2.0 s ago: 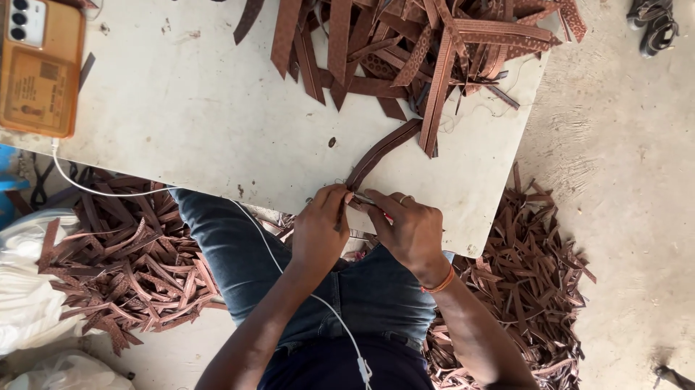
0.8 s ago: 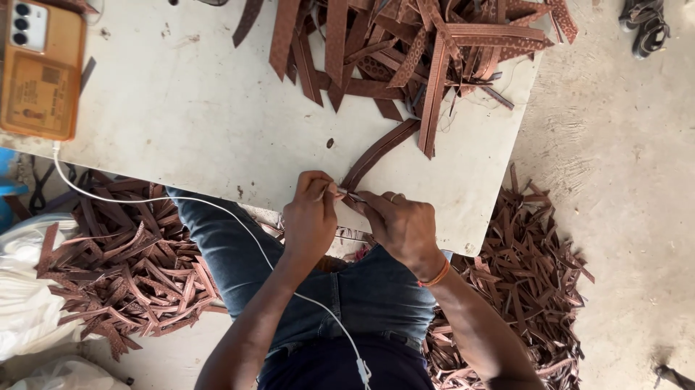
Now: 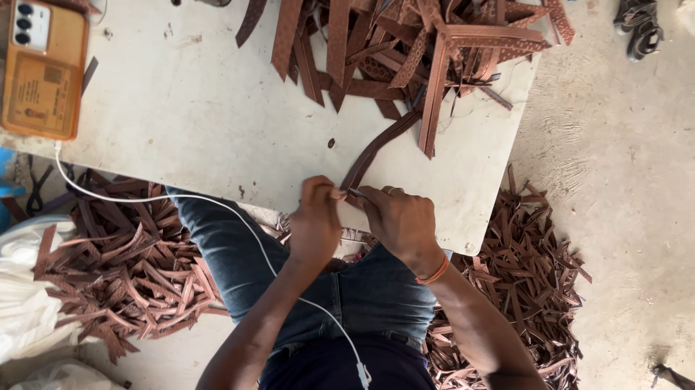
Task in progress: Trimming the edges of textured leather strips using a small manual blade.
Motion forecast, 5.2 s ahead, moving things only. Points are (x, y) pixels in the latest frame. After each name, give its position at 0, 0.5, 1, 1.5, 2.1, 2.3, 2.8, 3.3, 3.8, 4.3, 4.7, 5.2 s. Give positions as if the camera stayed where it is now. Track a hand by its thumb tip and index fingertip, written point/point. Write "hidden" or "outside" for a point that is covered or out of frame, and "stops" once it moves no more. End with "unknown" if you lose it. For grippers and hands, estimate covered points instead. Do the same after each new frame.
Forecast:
red-handled thread snips: (356, 195) (359, 199) (365, 198) (372, 194) (385, 251) (426, 244) (444, 123) (406, 220) (414, 204) (398, 202) (399, 210) (385, 200)
brown V-shaped leather strap: (367, 158) (368, 162) (365, 162) (363, 161) (387, 202) (417, 208) hidden hidden hidden hidden hidden hidden
brown V-shaped leather strap: (440, 63) (440, 63) (440, 63) (440, 63) (440, 63) (440, 63) (436, 75) (384, 158) (389, 163) (397, 161) (393, 158) (390, 159)
left hand: (334, 196)/(334, 193) (334, 191)/(334, 193) (327, 184)/(329, 190) (318, 184)/(325, 190) (293, 234)/(295, 217) (220, 247)/(236, 240) (300, 248)/(303, 241) (328, 235)/(327, 231) (367, 202)/(367, 185) stops
right hand: (360, 198)/(361, 191) (357, 205)/(361, 194) (360, 201)/(370, 189) (363, 196)/(373, 188) (374, 247)/(367, 241) (411, 239)/(412, 235) (426, 115)/(449, 101) (396, 218)/(398, 194) (403, 205)/(413, 194) (372, 200)/(371, 190) (389, 208)/(399, 193) (383, 203)/(388, 195)

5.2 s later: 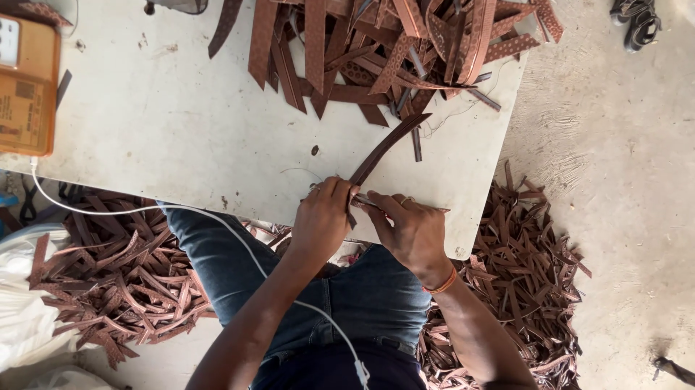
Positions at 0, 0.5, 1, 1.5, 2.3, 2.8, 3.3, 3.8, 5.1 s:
left hand: (350, 200)/(350, 190) (347, 193)/(347, 188) (350, 194)/(345, 189) (349, 190)/(346, 188) (354, 193)/(349, 191) (348, 189)/(347, 190) (347, 192)/(346, 192) (350, 190)/(347, 191) (341, 182)/(342, 188)

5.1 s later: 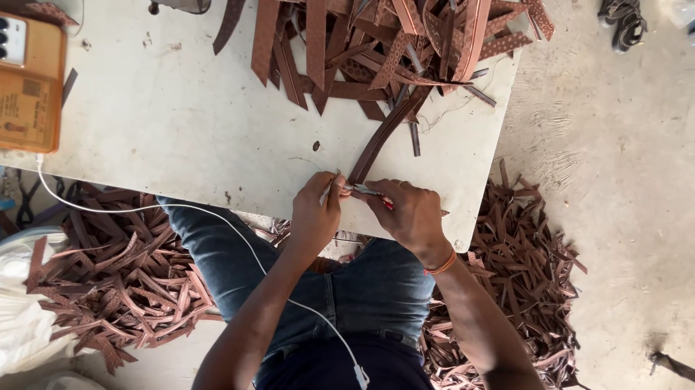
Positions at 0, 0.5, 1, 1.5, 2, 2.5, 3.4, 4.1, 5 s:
red-handled thread snips: (371, 194) (369, 195) (369, 202) (366, 200) (362, 196) (370, 194) (379, 176) (399, 211) (353, 192)
brown V-shaped leather strap: (370, 153) (369, 157) (370, 160) (359, 153) (365, 155) (372, 155) (60, 303) hidden hidden
brown V-shaped leather strap: (471, 40) (471, 40) (471, 40) (471, 40) (471, 40) (471, 40) (471, 40) (323, 177) (332, 164)
left hand: (342, 178)/(343, 184) (338, 183)/(342, 187) (333, 187)/(336, 186) (328, 184)/(329, 186) (331, 185)/(331, 187) (326, 183)/(325, 186) (312, 264)/(306, 249) (311, 231)/(312, 224) (326, 204)/(319, 193)
right hand: (368, 196)/(371, 188) (365, 197)/(369, 195) (363, 204)/(372, 194) (360, 203)/(369, 194) (359, 200)/(368, 191) (364, 196)/(370, 188) (374, 177)/(373, 158) (385, 213)/(391, 203) (361, 200)/(355, 184)

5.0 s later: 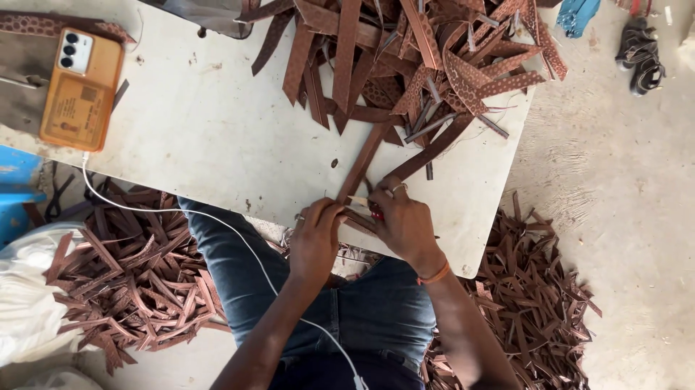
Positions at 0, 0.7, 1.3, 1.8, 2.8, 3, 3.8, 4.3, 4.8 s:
red-handled thread snips: (370, 207) (379, 226) (366, 222) (365, 221) (363, 218) (361, 214) (362, 216) (369, 217) (357, 211)
right hand: (378, 216)/(373, 199) (368, 227)/(367, 216) (362, 225)/(364, 212) (364, 223)/(365, 210) (363, 221)/(365, 209) (360, 218)/(362, 209) (360, 219)/(364, 209) (367, 219)/(363, 208) (356, 212)/(360, 207)

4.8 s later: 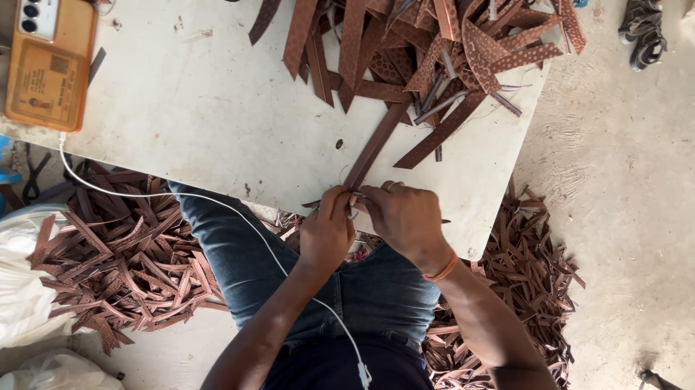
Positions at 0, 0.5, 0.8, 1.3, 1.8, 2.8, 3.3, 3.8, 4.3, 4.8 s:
red-handled thread snips: (363, 196) (364, 203) (359, 202) (356, 201) (368, 202) (369, 234) (477, 142) (409, 232) (417, 212) (405, 211)
brown V-shaped leather strap: (366, 159) (369, 164) (364, 163) (366, 162) (369, 159) (355, 179) hidden hidden hidden hidden
brown V-shaped leather strap: (441, 133) (441, 133) (441, 133) (441, 133) (441, 133) (441, 133) (441, 133) (368, 173) (383, 155) (381, 154)
left hand: (346, 203)/(345, 197) (341, 194)/(338, 204) (334, 191)/(330, 199) (331, 190)/(331, 196) (333, 192)/(331, 194) (295, 249)/(291, 252) (316, 247)/(312, 246) (342, 267)/(341, 261) (373, 200)/(367, 181) (380, 205)/(367, 188)
right hand: (361, 198)/(365, 192) (370, 207)/(368, 197) (361, 207)/(360, 198) (359, 206)/(359, 194) (364, 203)/(364, 194) (347, 230)/(342, 211) (460, 125)/(495, 120) (398, 229)/(392, 222) (418, 212)/(423, 180) (399, 199)/(393, 195)

